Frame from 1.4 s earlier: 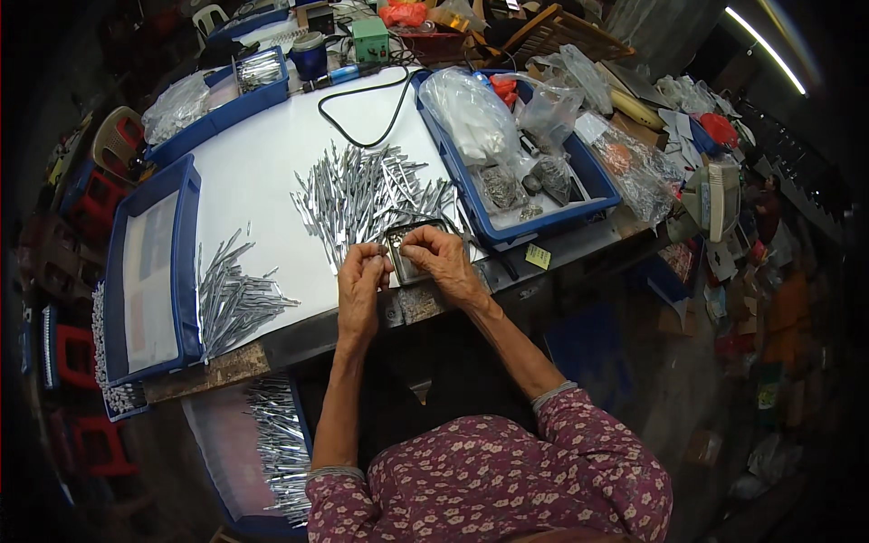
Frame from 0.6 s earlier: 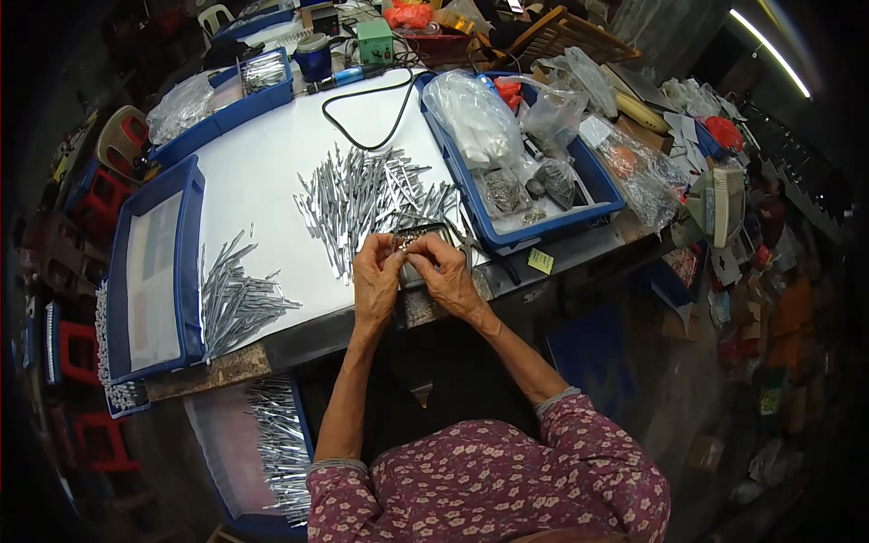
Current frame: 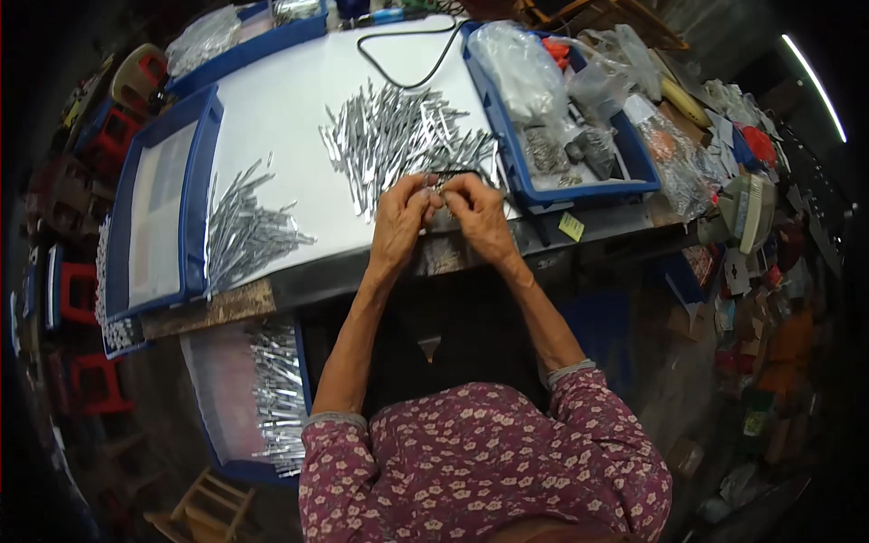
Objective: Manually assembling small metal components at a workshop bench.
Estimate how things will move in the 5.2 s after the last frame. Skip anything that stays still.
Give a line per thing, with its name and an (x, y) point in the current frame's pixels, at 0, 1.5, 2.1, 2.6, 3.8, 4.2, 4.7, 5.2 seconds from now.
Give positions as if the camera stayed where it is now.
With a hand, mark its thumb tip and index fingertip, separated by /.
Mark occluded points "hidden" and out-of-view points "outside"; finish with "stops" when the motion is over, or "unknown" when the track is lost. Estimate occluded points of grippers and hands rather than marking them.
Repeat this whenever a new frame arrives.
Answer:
thin silver metal strip: (437, 191) (434, 191) (436, 193) (436, 192) (419, 209) (415, 208) (417, 215) (419, 206)
left hand: (428, 191)/(437, 184) (427, 202)/(433, 197) (432, 207)/(432, 204) (432, 208)/(430, 207) (416, 217)/(416, 217) stops

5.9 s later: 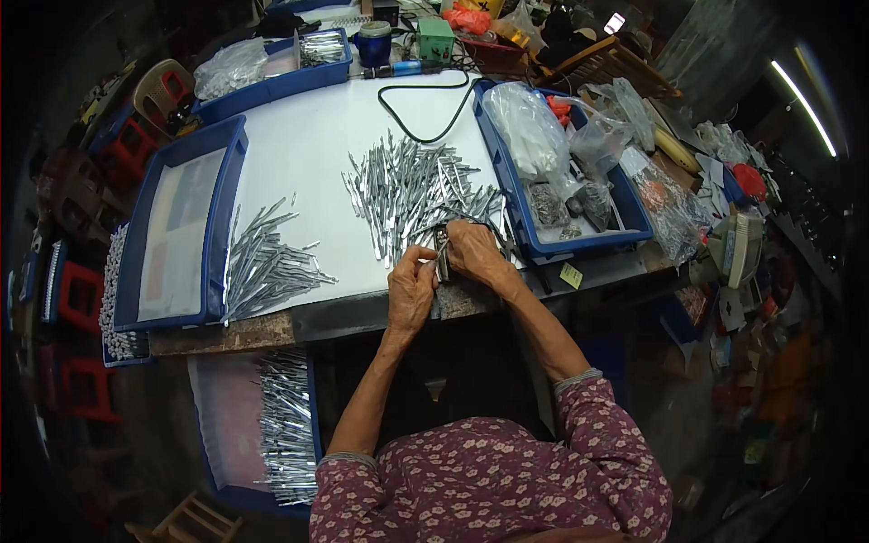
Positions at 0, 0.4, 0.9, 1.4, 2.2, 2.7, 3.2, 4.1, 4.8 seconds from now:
thin silver metal strip: (437, 258) (436, 255) (430, 252) (434, 251) (440, 247) (438, 247) (437, 248) (442, 241) (439, 232)
left hand: (430, 263)/(436, 261) (430, 262)/(434, 258) (427, 255)/(428, 251) (429, 254)/(430, 248) (432, 258)/(434, 250) (433, 257)/(432, 250) (433, 259)/(432, 252) (436, 249)/(440, 247) (433, 247)/(435, 242)
right hand: (451, 243)/(458, 238) (452, 248)/(455, 241) (452, 246)/(455, 242) (454, 242)/(456, 240) (445, 252)/(448, 250) (446, 255)/(445, 251) (447, 255)/(445, 249) (447, 242)/(451, 233) (447, 232)/(445, 226)

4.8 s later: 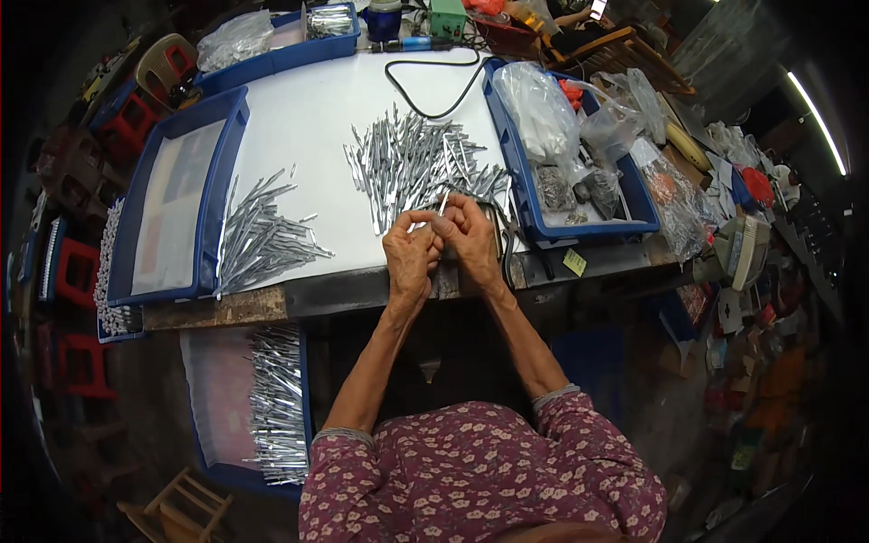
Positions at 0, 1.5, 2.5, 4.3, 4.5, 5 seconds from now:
left hand: (435, 224)/(436, 219) (349, 182)/(345, 166) (282, 220)/(287, 215) (336, 198)/(336, 194) (341, 193)/(343, 190) (279, 173)/(290, 169)
right hand: (449, 209)/(448, 203) (476, 221)/(473, 214) (455, 220)/(460, 215) (470, 221)/(468, 224) stops

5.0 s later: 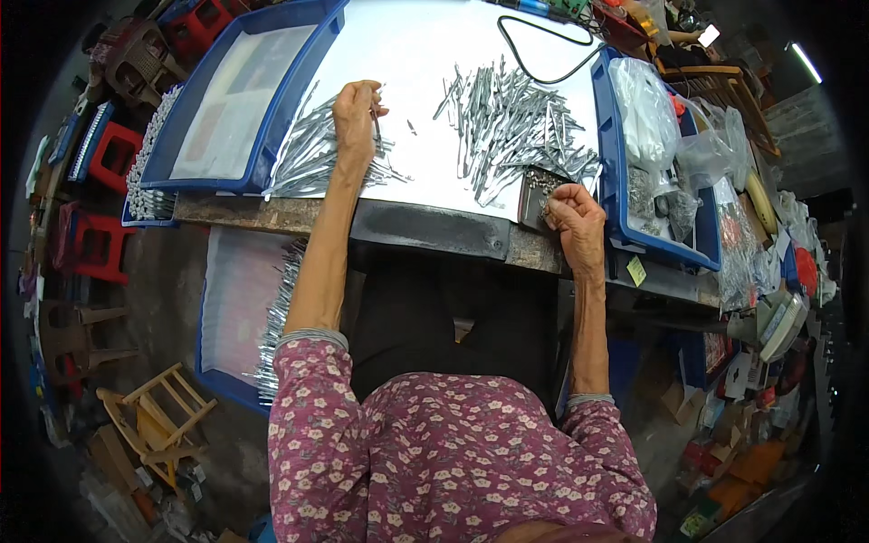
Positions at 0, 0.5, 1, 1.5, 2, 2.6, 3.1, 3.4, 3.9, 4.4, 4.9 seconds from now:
left hand: (371, 86)/(384, 87) (367, 114)/(375, 115) (408, 149)/(411, 135) (481, 173)/(490, 158) (516, 195)/(517, 188) (526, 203)/(525, 196) (523, 199)/(523, 200) (526, 200)/(524, 199) (525, 200)/(524, 198) (517, 198)/(516, 199) (506, 189)/(511, 196)
right hand: (555, 200)/(557, 196) (557, 202)/(556, 197) (558, 203)/(557, 197) (558, 200)/(556, 193) (543, 196)/(544, 187) (536, 196)/(542, 193) (538, 197)/(543, 192) (536, 195)/(542, 193) (535, 193)/(544, 193) (536, 196)/(544, 182) (547, 193)/(547, 178)

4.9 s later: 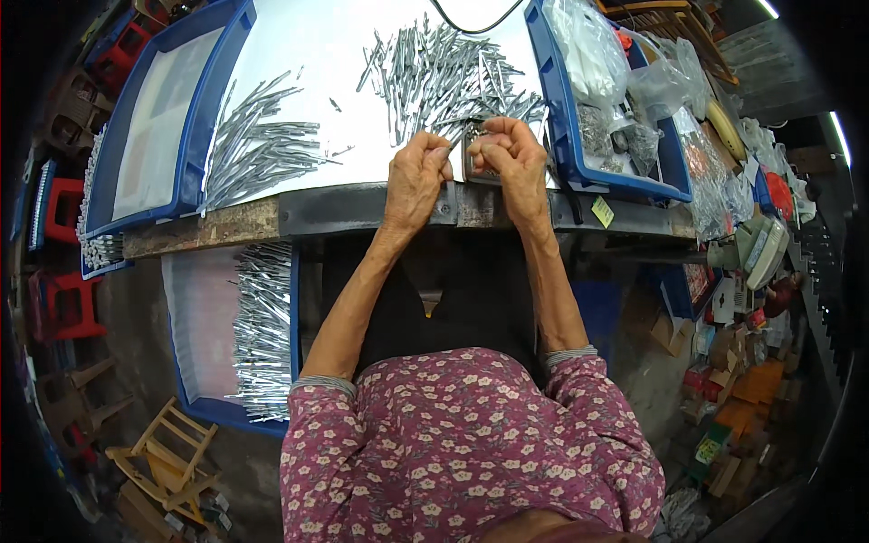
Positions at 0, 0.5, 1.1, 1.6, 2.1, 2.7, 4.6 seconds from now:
thin silver metal strip: (454, 144) (451, 149) (452, 149) (448, 147) (443, 145) (440, 144) (438, 129)
left hand: (442, 149)/(450, 154) (445, 159)/(446, 152) (442, 161)/(446, 156) (437, 159)/(442, 155) (435, 157)/(438, 149) (434, 154)/(435, 146) (425, 145)/(428, 140)
right hand: (488, 145)/(486, 129) (504, 146)/(502, 138) (481, 138)/(482, 136) (480, 145)/(486, 139) (480, 141)/(482, 137) (445, 152)/(452, 142) (445, 128)/(439, 121)

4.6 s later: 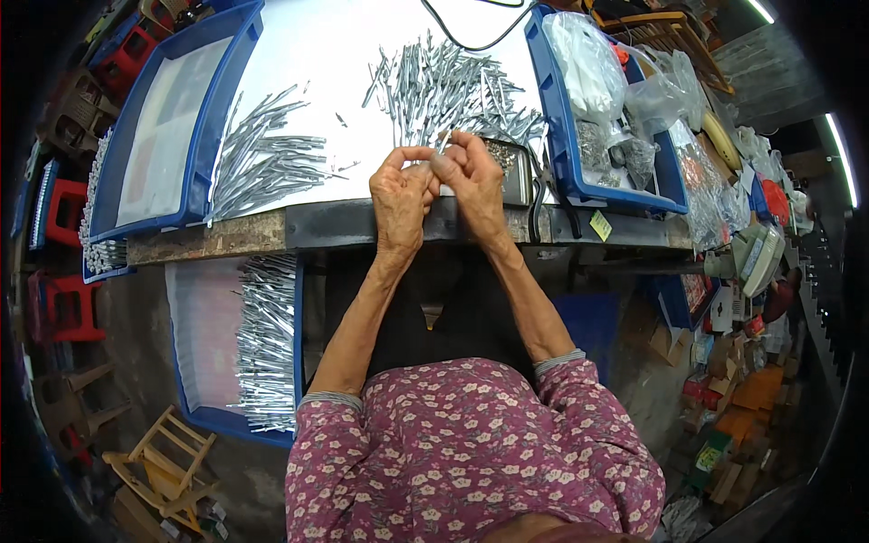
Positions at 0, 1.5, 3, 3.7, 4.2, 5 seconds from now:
thin silver metal strip: hidden hidden (440, 144) (316, 184) (328, 168) (377, 162)
left hand: (430, 162)/(433, 157) (424, 166)/(430, 147) (436, 155)/(437, 140) (307, 176)/(321, 175) (330, 174)/(334, 171) (382, 173)/(379, 167)
right hand: (450, 146)/(443, 138) (531, 119)/(533, 111) (449, 154)/(465, 126) (374, 156)/(370, 147) (370, 166)/(367, 153) (410, 142)/(397, 142)

